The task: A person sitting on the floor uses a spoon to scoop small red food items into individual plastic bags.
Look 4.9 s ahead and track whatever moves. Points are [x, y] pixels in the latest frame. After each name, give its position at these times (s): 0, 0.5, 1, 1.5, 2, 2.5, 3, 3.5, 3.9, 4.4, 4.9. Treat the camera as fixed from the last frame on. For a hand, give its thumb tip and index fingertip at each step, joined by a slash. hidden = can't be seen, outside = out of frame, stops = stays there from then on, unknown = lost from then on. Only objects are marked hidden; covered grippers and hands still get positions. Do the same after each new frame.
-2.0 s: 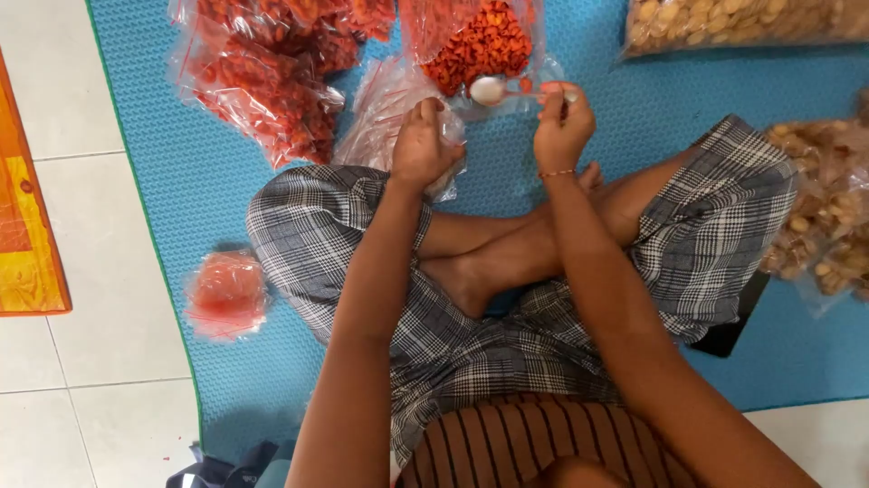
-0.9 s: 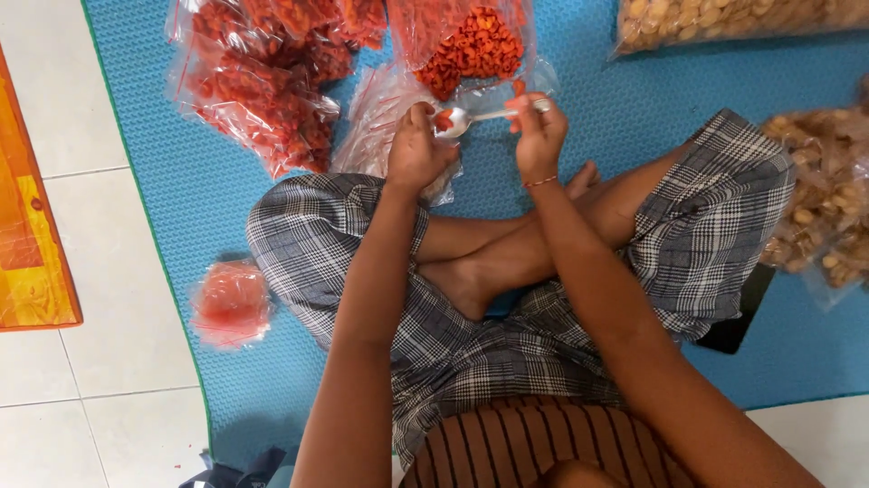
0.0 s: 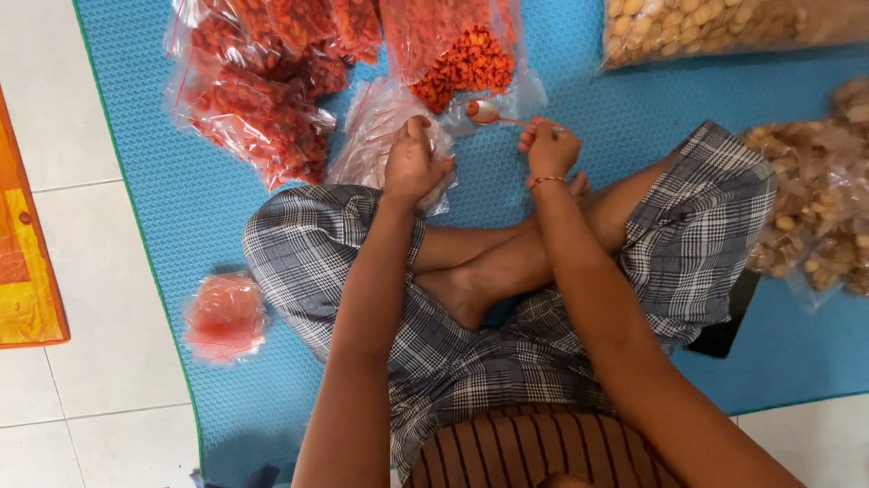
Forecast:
metal spoon: [511, 121] [509, 105] [511, 107] [470, 138] [501, 99] [498, 102] [484, 115] [500, 99] [481, 107] [485, 116] [478, 98]
left hand: [452, 165]/[427, 130] [450, 167]/[426, 131] [449, 167]/[427, 130] [449, 165]/[425, 131] [456, 163]/[429, 128] [446, 148]/[422, 117] [451, 157]/[421, 121] stops
right hand: [546, 125]/[536, 120] [539, 113]/[532, 107] [549, 112]/[538, 106] [495, 127]/[486, 130] [533, 101]/[527, 99] [533, 109]/[527, 102] [530, 96]/[517, 103] [531, 96]/[526, 95] [516, 111]/[507, 105] [532, 96]/[517, 104] [511, 107]/[506, 99]

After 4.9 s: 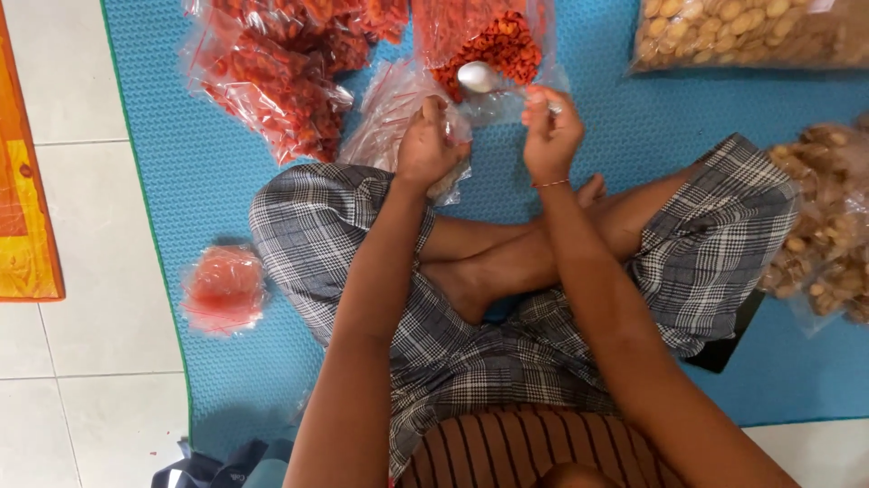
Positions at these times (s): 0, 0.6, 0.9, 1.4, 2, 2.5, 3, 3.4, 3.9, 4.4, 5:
metal spoon: [505, 88] [539, 91] [514, 95] [519, 98] [504, 103] [521, 102] [531, 109] [507, 112] [500, 93] [503, 95] [512, 92]
right hand: [538, 101]/[534, 92] [565, 100]/[562, 92] [546, 103]/[537, 97] [562, 106]/[550, 100] [542, 111]/[531, 103] [569, 96]/[552, 98] [574, 95]/[563, 102] [557, 106]/[539, 111] [531, 100]/[523, 95] [536, 103]/[528, 96] [555, 92]/[538, 90]

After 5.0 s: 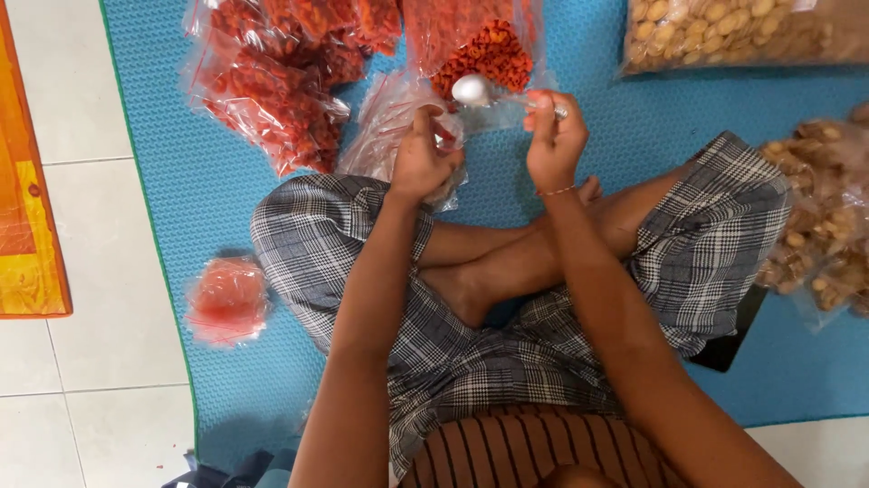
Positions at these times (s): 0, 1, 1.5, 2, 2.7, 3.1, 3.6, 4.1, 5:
metal spoon: [505, 99] [485, 83] [489, 42] [519, 71] [493, 84] [509, 69] [501, 70] [502, 94] [519, 111]
left hand: [463, 154]/[440, 115] [461, 161]/[449, 117] [462, 164]/[445, 108] [468, 163]/[441, 117] [468, 167]/[449, 132] [467, 162]/[444, 126] [463, 160]/[435, 122] stops
right hand: [548, 97]/[531, 96] [502, 113]/[501, 113] [509, 92]/[492, 46] [532, 131]/[537, 82] [528, 131]/[505, 91] [530, 127]/[524, 80] [528, 135]/[515, 76] [536, 130]/[516, 107] [551, 109]/[549, 105]

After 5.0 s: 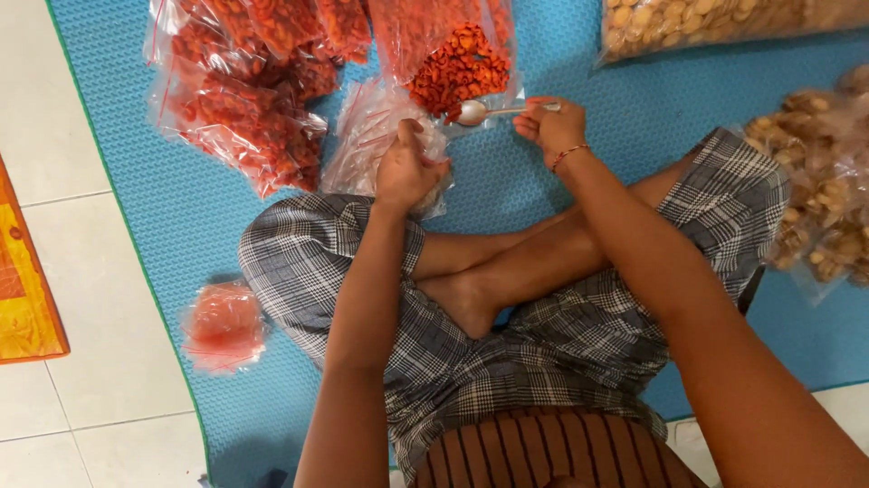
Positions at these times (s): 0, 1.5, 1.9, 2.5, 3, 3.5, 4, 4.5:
metal spoon: [502, 111] [484, 118] [479, 115] [473, 120] [484, 115] [488, 103] [487, 103] [472, 123]
right hand: [535, 106]/[532, 102] [519, 110]/[513, 110] [512, 109]/[507, 105] [505, 122]/[500, 110] [521, 113]/[515, 106] [519, 107]/[512, 98] [522, 101]/[517, 97] [502, 122]/[499, 115]

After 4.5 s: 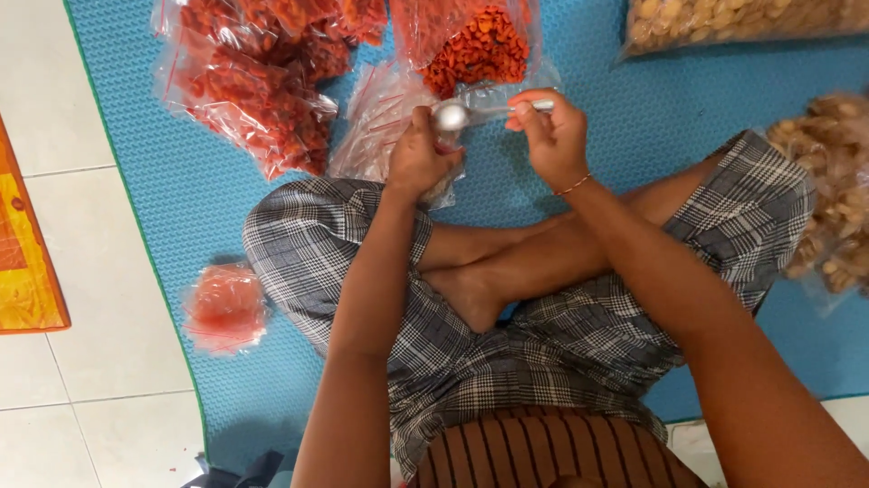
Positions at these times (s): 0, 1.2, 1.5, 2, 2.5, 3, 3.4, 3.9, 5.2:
metal spoon: [489, 111] [497, 98] [502, 92] [504, 105] [534, 79] [524, 67] [557, 83] [542, 90] [546, 87]
right hand: [520, 111]/[518, 104] [527, 99]/[522, 92] [536, 88]/[530, 84] [544, 91]/[540, 87] [563, 91]/[554, 80] [543, 93]/[538, 77] [571, 91]/[568, 83] [577, 99]/[571, 90] [576, 91]/[570, 85]

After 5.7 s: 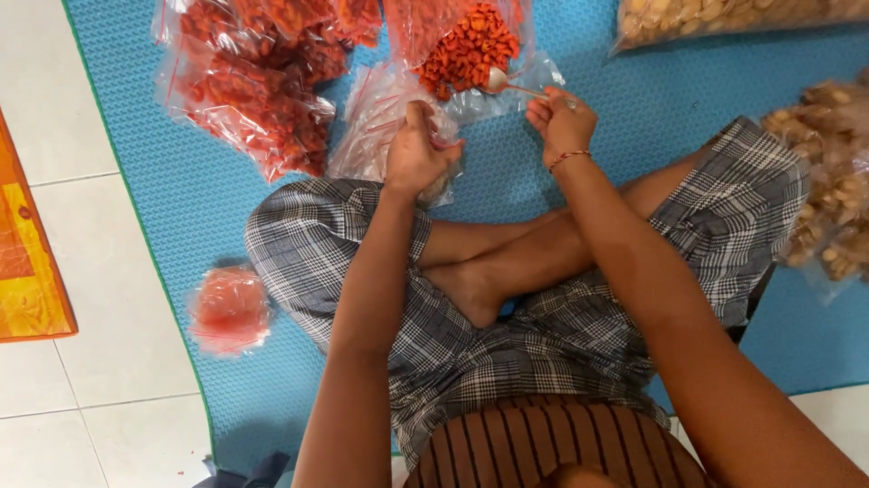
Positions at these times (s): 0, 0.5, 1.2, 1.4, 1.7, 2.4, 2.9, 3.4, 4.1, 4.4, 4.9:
metal spoon: [524, 89] [526, 87] [532, 81] [533, 80] [529, 81] [515, 87] [481, 109] [496, 104] [517, 84] [502, 97] [505, 105]
right hand: [556, 95]/[550, 89] [561, 89]/[555, 84] [565, 84]/[558, 79] [566, 82]/[559, 77] [567, 87]/[560, 81] [550, 92]/[543, 88] [514, 107]/[512, 101] [534, 100]/[527, 97] [554, 90]/[547, 84] [545, 86]/[534, 88] [546, 101]/[537, 97]

